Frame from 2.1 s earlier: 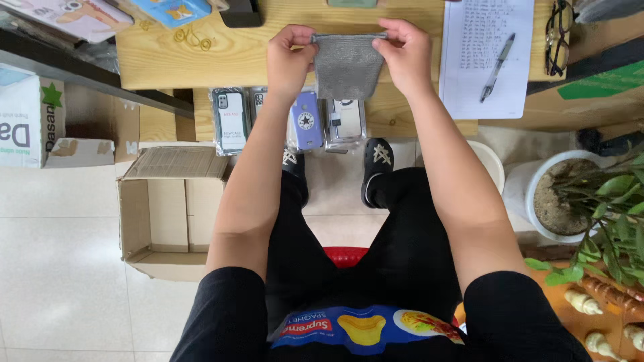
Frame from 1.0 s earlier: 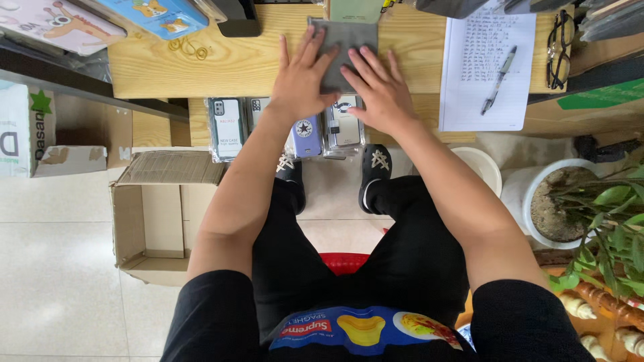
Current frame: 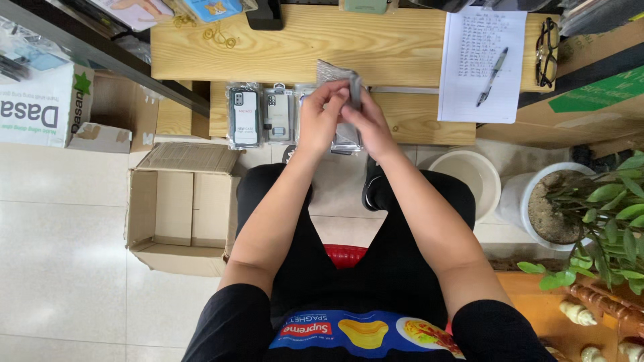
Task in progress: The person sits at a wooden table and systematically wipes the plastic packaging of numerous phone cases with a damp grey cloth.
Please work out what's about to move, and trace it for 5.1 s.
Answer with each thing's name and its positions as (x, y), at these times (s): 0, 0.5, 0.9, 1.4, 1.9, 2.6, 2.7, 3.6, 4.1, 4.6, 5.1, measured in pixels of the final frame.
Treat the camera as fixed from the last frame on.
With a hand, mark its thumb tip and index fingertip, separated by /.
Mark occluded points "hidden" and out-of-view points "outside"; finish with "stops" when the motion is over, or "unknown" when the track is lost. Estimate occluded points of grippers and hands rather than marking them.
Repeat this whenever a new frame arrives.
grey cloth: (340, 85) (359, 111) (366, 118) (421, 87) (426, 79) (409, 74) (419, 72) (348, 110) (369, 131) (369, 95) (326, 149)
clear boxed phone case with ring design and white back: (345, 137) (345, 137) (345, 137) (345, 137) (345, 137) (365, 100) (383, 97) (341, 103) (303, 86) (350, 128) (306, 91)
left hand: (344, 94)/(348, 86) (337, 101)/(337, 109) (347, 102)/(340, 101) (363, 139)/(351, 147) (349, 145)/(348, 150) (375, 166)/(367, 117) (376, 146)/(378, 106) (308, 97)/(353, 86) (276, 79)/(317, 57) (339, 107)/(374, 94) (266, 81)/(314, 59)
right hand: (343, 108)/(342, 87) (387, 100)/(370, 92) (393, 120)/(371, 96) (461, 76)/(440, 62) (467, 63)/(449, 55) (417, 93)/(414, 84) (420, 91)/(414, 78) (326, 164)/(310, 124) (412, 131)/(376, 108) (345, 145)/(340, 98) (312, 195)/(292, 170)

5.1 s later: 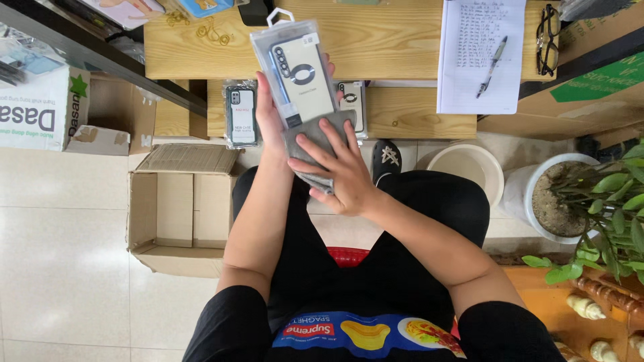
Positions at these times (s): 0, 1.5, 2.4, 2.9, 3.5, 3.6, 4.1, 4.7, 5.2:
grey cloth: (322, 146) (320, 153) (357, 150) (409, 97) (353, 141) (366, 126) (364, 104) (344, 152) (365, 102)
clear boxed phone case with ring design and white back: (301, 88) (286, 86) (293, 86) (357, 115) (274, 74) (281, 77) (352, 127) (284, 86) (346, 117)
left hand: (259, 79)/(308, 55) (242, 78)/(285, 49) (260, 78)/(294, 68) (334, 106)/(346, 81) (230, 74)/(255, 53) (241, 68)/(276, 44) (326, 105)/(365, 95) (258, 76)/(285, 59) (337, 110)/(340, 77)
right hand: (309, 193)/(289, 168) (323, 190)/(298, 168) (361, 161)/(341, 132) (441, 97)/(409, 61) (361, 119)/(363, 117) (388, 106)/(378, 102) (341, 160)/(327, 115) (367, 144)/(336, 131) (365, 140)/(353, 100)

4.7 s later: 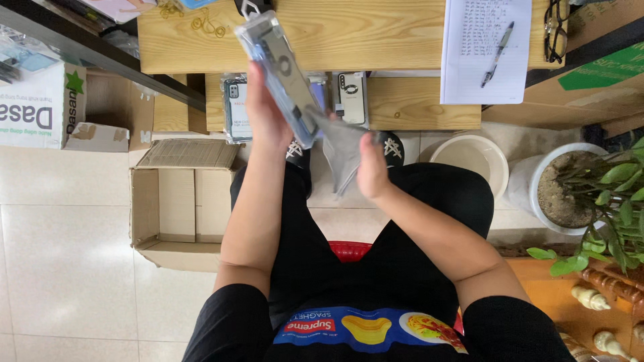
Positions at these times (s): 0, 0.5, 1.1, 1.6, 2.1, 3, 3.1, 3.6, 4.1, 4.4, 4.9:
grey cloth: (344, 148) (364, 96) (337, 163) (375, 92) (318, 148) (357, 139) (373, 125) (355, 141) (379, 121) (358, 138) (383, 117)
clear boxed phone case with ring design and white back: (281, 80) (346, 111) (284, 92) (352, 110) (291, 95) (290, 87) (301, 95) (284, 86) (321, 107) (292, 90) (281, 81)
left hand: (253, 71)/(281, 52) (336, 105)/(338, 70) (258, 62)/(264, 70) (370, 122)/(339, 72) (265, 73)/(276, 66) (253, 105)/(247, 65) (265, 118)/(255, 67) (263, 111)/(228, 63) (304, 141)/(274, 71) (301, 127)/(237, 79) (233, 82)/(265, 43)
right hand: (367, 139)/(335, 126) (365, 136)/(352, 95) (346, 171)/(324, 158) (380, 130)/(362, 83) (308, 184)/(299, 159) (395, 126)/(365, 106) (397, 117)/(371, 102) (394, 126)/(363, 112) (401, 106)/(376, 93) (391, 111)/(347, 100) (420, 99)/(392, 99)

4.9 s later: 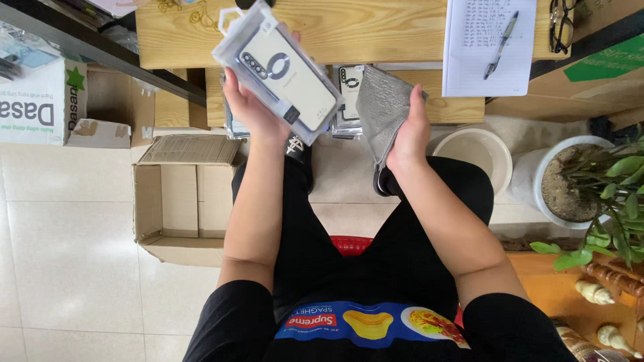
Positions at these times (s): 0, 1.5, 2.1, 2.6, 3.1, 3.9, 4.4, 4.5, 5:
grey cloth: (383, 109) (332, 118) (356, 126) (392, 99) (388, 92) (387, 98) (371, 105) (369, 97) (321, 146)
clear boxed phone case with ring design and white back: (279, 72) (332, 105) (295, 81) (377, 105) (372, 105) (351, 105) (358, 136) (357, 137) (301, 93)
left hand: (230, 73)/(262, 33) (286, 76)/(313, 37) (279, 85)/(265, 26) (383, 153)/(367, 70) (379, 155)/(361, 69) (350, 139)/(342, 61) (343, 103)/(353, 62) (328, 103)/(363, 87) (249, 60)/(285, 36)
right hand: (421, 90)/(392, 90) (316, 169)/(300, 130) (387, 120)/(359, 105) (412, 108)/(372, 80) (399, 107)/(375, 61) (396, 123)/(379, 75) (357, 159)/(342, 110) (357, 151)/(335, 107) (304, 197)/(286, 173)

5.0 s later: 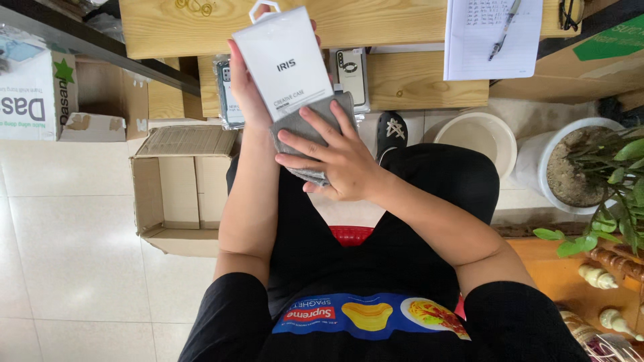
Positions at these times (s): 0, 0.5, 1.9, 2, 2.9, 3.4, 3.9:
grey cloth: (314, 136) (372, 98) (334, 94) (344, 85) (337, 118) (330, 88) (324, 118)
clear boxed phone case with ring design and white back: (290, 80) (292, 85) (341, 92) (347, 111) (266, 69) (328, 99) (265, 72)
left hand: (232, 46)/(270, 18) (239, 45)/(281, 25) (330, 73)/(333, 33) (326, 80)/(334, 43) (200, 45)/(224, 18) (293, 45)/(341, 37) (199, 57)/(235, 34)
right hand: (298, 189)/(278, 164) (417, 94)/(386, 77) (334, 145)/(313, 91) (338, 124)/(326, 76) (343, 123)/(318, 104) (317, 146)/(293, 98) (353, 149)/(313, 121)

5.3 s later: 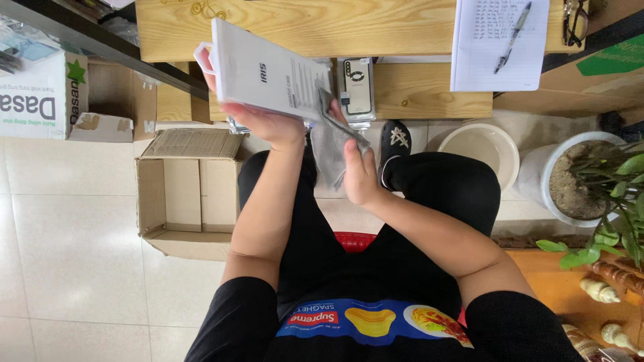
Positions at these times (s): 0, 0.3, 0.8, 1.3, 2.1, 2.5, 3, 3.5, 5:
grey cloth: (334, 146) (363, 104) (396, 82) (390, 80) (379, 83) (375, 108) (368, 104) (360, 116) (357, 95)
clear boxed phone case with ring design and white back: (270, 76) (321, 93) (370, 106) (355, 102) (348, 92) (316, 71) (322, 74) (310, 71) (299, 101)
left hand: (222, 114)/(202, 63) (292, 139)/(280, 66) (392, 149)/(356, 62) (377, 139)/(348, 64) (373, 119)/(340, 57) (348, 97)/(293, 36) (352, 87)/(312, 45) (335, 82)/(291, 38) (357, 97)/(335, 49)
right hand: (352, 144)/(335, 113) (383, 103)/(379, 102) (421, 116)/(388, 67) (404, 109)/(387, 61) (397, 102)/(372, 79) (399, 109)/(366, 92) (367, 114)/(361, 86) (366, 121)/(358, 92) (353, 115)/(353, 79)

